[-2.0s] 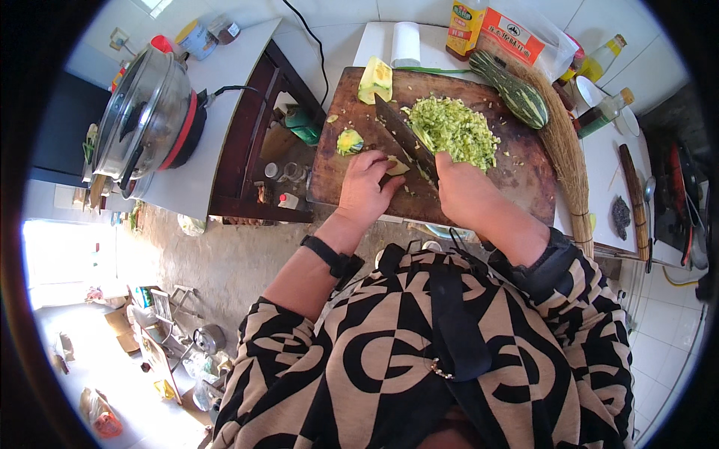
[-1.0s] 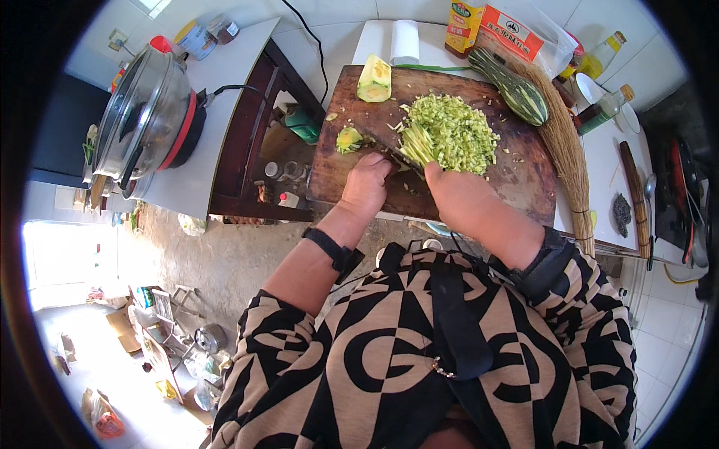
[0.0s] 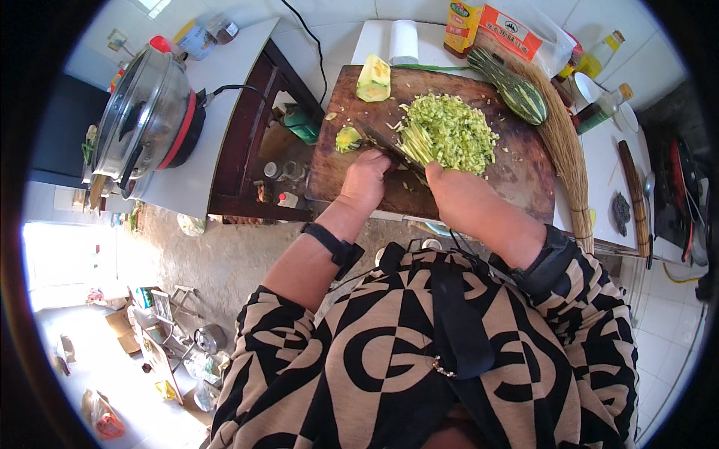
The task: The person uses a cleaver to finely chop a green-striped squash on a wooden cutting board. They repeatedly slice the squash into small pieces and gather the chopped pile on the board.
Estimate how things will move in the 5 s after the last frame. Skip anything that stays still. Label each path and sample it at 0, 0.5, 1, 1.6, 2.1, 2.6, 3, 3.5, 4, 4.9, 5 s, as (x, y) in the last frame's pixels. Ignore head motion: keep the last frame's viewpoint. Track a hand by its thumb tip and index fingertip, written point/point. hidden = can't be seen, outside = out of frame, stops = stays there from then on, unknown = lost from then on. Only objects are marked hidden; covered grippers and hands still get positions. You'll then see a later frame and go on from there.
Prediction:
cleaver with wooden handle: (393, 150) (401, 153) (403, 155) (440, 136) (439, 135) (440, 144) (442, 138) (461, 133) (494, 140) (455, 141) (452, 141)
bunch of sliced squash strips: (412, 146) (415, 144) (416, 145) (411, 152) (411, 160) (411, 169) (414, 162) (412, 134) (428, 152) stops
left hand: (382, 173)/(391, 167) (385, 170)/(390, 166) (387, 167)/(389, 166) (392, 144)/(394, 138) (401, 110)/(431, 111) (399, 106)/(431, 108) (401, 114)/(418, 113) (428, 139)/(429, 136) (420, 157)/(430, 135) (424, 162)/(412, 139) (424, 161)/(412, 135)
right hand: (448, 195)/(442, 176) (450, 197)/(444, 179) (450, 197)/(446, 182) (464, 177)/(466, 167) (456, 169)/(451, 161) (456, 178)/(452, 168) (457, 177)/(454, 166) (468, 166)/(469, 157) (498, 173)/(498, 162) (480, 181)/(482, 167) (477, 182)/(479, 168)

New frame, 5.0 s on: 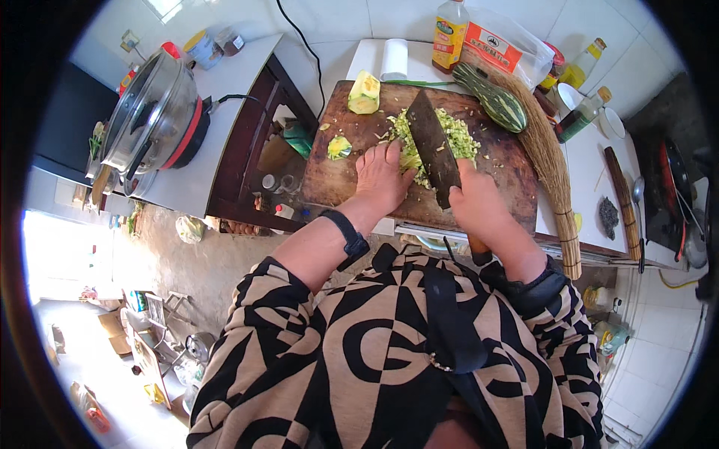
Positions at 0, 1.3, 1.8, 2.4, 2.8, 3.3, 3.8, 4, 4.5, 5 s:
cleaver with wooden handle: (434, 148) (431, 142) (436, 135) (413, 143) (420, 138) (408, 142) (410, 146) (403, 145) (409, 147) (410, 143)
left hand: (410, 170)/(399, 145) (419, 167)/(393, 139) (419, 171)/(394, 140) (409, 171)/(398, 148) (410, 165)/(397, 142) (409, 169)/(400, 154) (400, 163)/(393, 153) (401, 167)/(395, 157) (397, 159)/(390, 154) (397, 162)/(392, 155)
right hand: (458, 186)/(460, 173) (457, 188)/(461, 167) (465, 183)/(465, 154) (443, 188)/(443, 170) (446, 186)/(450, 167) (438, 191)/(440, 172) (443, 195)/(444, 174) (434, 194)/(434, 176) (440, 199)/(443, 179) (433, 194)/(438, 175)

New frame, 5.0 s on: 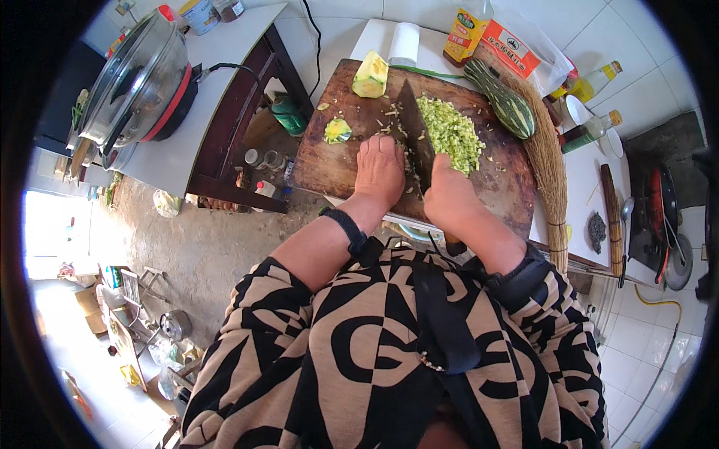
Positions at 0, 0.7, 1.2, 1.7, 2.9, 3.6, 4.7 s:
cleaver with wooden handle: (416, 135) (416, 132) (403, 130) (392, 126) (388, 137) (380, 133) (423, 115)
left hand: (396, 152)/(392, 144) (393, 153)/(389, 146) (394, 158)/(390, 146) (388, 163)/(387, 153) (385, 162)/(382, 151) (381, 163)/(378, 154) (400, 178)/(381, 148)
right hand: (434, 192)/(441, 172) (431, 191)/(439, 173) (421, 186)/(429, 169) (419, 190)/(422, 171) (422, 197)/(421, 178) (413, 197)/(413, 177) (454, 166)/(454, 146)

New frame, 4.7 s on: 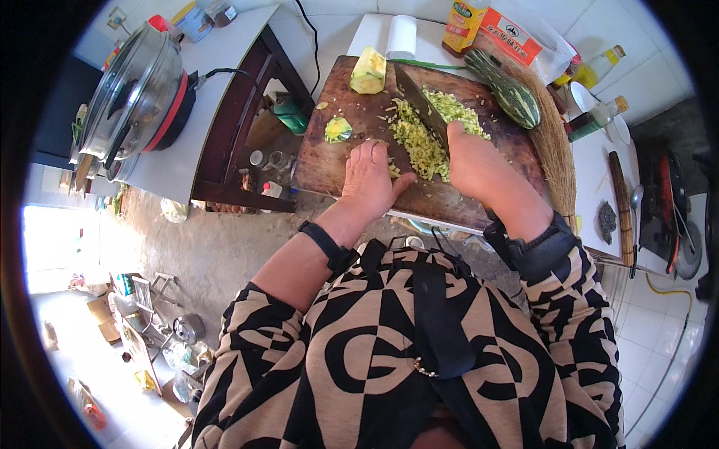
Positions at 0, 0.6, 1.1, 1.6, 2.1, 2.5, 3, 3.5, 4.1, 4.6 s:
cleaver with wooden handle: (424, 109) (409, 120) (414, 128) (388, 139) (385, 143) (389, 148) (401, 164) (431, 132) (427, 121) (437, 119)
left hand: (404, 174)/(383, 144) (391, 183)/(381, 149) (401, 168)/(392, 153) (393, 171)/(389, 160) (386, 172)/(383, 164) (389, 170)/(385, 164) (354, 155)/(351, 147) (368, 168)/(361, 148) (366, 175)/(356, 150) (366, 167)/(368, 160)
right hand: (459, 160)/(457, 140) (444, 173)/(446, 155) (454, 184)/(457, 166) (433, 196)/(433, 175) (435, 199)/(432, 179) (439, 203)/(437, 184) (449, 203)/(447, 183) (474, 183)/(472, 162) (472, 175)/(471, 156) (471, 165)/(476, 148)

